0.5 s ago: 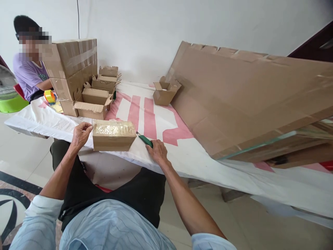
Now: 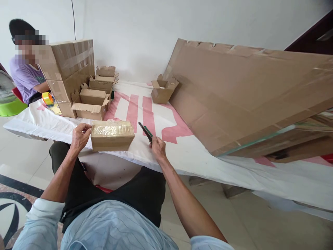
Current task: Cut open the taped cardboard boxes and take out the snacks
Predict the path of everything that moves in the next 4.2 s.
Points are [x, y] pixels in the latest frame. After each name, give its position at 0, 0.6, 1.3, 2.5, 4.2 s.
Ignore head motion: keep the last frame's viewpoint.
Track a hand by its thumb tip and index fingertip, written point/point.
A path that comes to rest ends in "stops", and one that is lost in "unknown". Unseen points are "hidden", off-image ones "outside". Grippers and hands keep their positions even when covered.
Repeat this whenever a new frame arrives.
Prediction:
green utility knife: [147, 133] [145, 126] [135, 123] [117, 130] hidden
left hand: [90, 129]/[91, 129] [93, 129]/[92, 133] [94, 128]/[94, 129] [96, 141]/[97, 132] [100, 138]/[103, 129]
right hand: [152, 133]/[149, 141] [149, 126]/[146, 134] [139, 123]/[138, 129] [122, 132]/[118, 132] unknown

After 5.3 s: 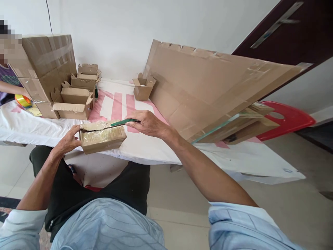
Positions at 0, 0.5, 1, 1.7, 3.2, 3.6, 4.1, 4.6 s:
green utility knife: [122, 123] [110, 124] [141, 115] [134, 137] hidden [136, 142] stops
left hand: [86, 141]/[88, 131] [85, 143]/[89, 131] [86, 142]/[89, 127] [87, 138]/[86, 121] [86, 139]/[83, 137] [88, 142]/[85, 140] [83, 141]/[82, 143] [85, 138]/[83, 140]
right hand: [126, 123]/[123, 125] [114, 124]/[114, 126] [143, 117]/[140, 119] [136, 140]/[134, 136] [113, 133]/[111, 133] [93, 138]/[92, 137] [87, 137]/[87, 141] [87, 137]/[87, 141]

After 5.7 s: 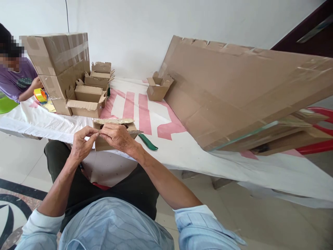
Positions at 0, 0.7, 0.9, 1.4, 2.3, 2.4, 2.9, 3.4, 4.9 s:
left hand: [98, 133]/[98, 136] [98, 134]/[99, 136] [100, 135]/[95, 129] [96, 133]/[97, 137] [97, 131]/[98, 130] [100, 131]/[101, 126] [102, 133]/[100, 116] [97, 131]/[99, 118] [99, 138]/[94, 124]
right hand: [98, 134]/[99, 138] [100, 131]/[98, 134] [100, 129]/[99, 133] [101, 128]/[99, 133] [121, 145]/[117, 139] [120, 143]/[118, 137] [115, 142]/[115, 141] [105, 140]/[110, 141] [126, 123]/[127, 124]

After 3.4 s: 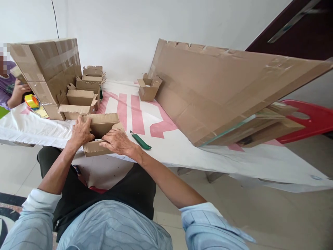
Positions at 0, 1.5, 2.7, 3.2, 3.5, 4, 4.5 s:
small taped cardboard box: [102, 135] [104, 139] [104, 139] [97, 131] stops
green and white drink carton: [104, 142] [104, 142] [102, 146] [103, 118] [105, 121] [98, 110] [99, 109]
left hand: [91, 135]/[92, 122] [93, 142]/[87, 128] [97, 158]/[87, 130] [89, 142]/[81, 120] [85, 134]/[81, 118] [102, 119]/[99, 101] [100, 118]/[101, 106]
right hand: [99, 144]/[104, 144] [119, 126]/[120, 127] [111, 147]/[107, 146] [104, 128]/[105, 120] [101, 126]/[103, 122] [98, 111]/[93, 107] [97, 111]/[93, 111]

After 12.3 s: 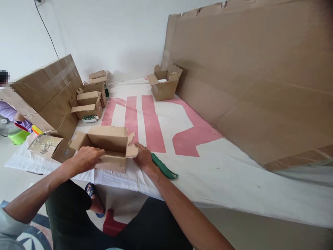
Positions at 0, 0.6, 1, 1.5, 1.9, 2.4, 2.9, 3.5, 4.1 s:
small taped cardboard box: [106, 148] [85, 121] [84, 121] [83, 125] stops
green utility knife: [163, 167] [163, 167] [163, 167] [163, 167] [163, 167] [163, 167] [163, 167] [163, 167] [157, 162]
small taped cardboard box with printing: [51, 149] [51, 149] [51, 149] [51, 149] [67, 152] [85, 156] [97, 159] [101, 161] [98, 162]
left hand: [97, 160]/[100, 159] [80, 129]/[80, 127] [78, 127]/[79, 122] [69, 137]/[69, 128] unknown
right hand: [133, 150]/[131, 152] [132, 148]/[130, 151] [132, 148]/[130, 151] [133, 150]/[131, 153] [133, 149]/[131, 152] [135, 150]/[132, 154] [131, 151]/[127, 151] [127, 154]/[121, 152] [156, 166]/[158, 161]

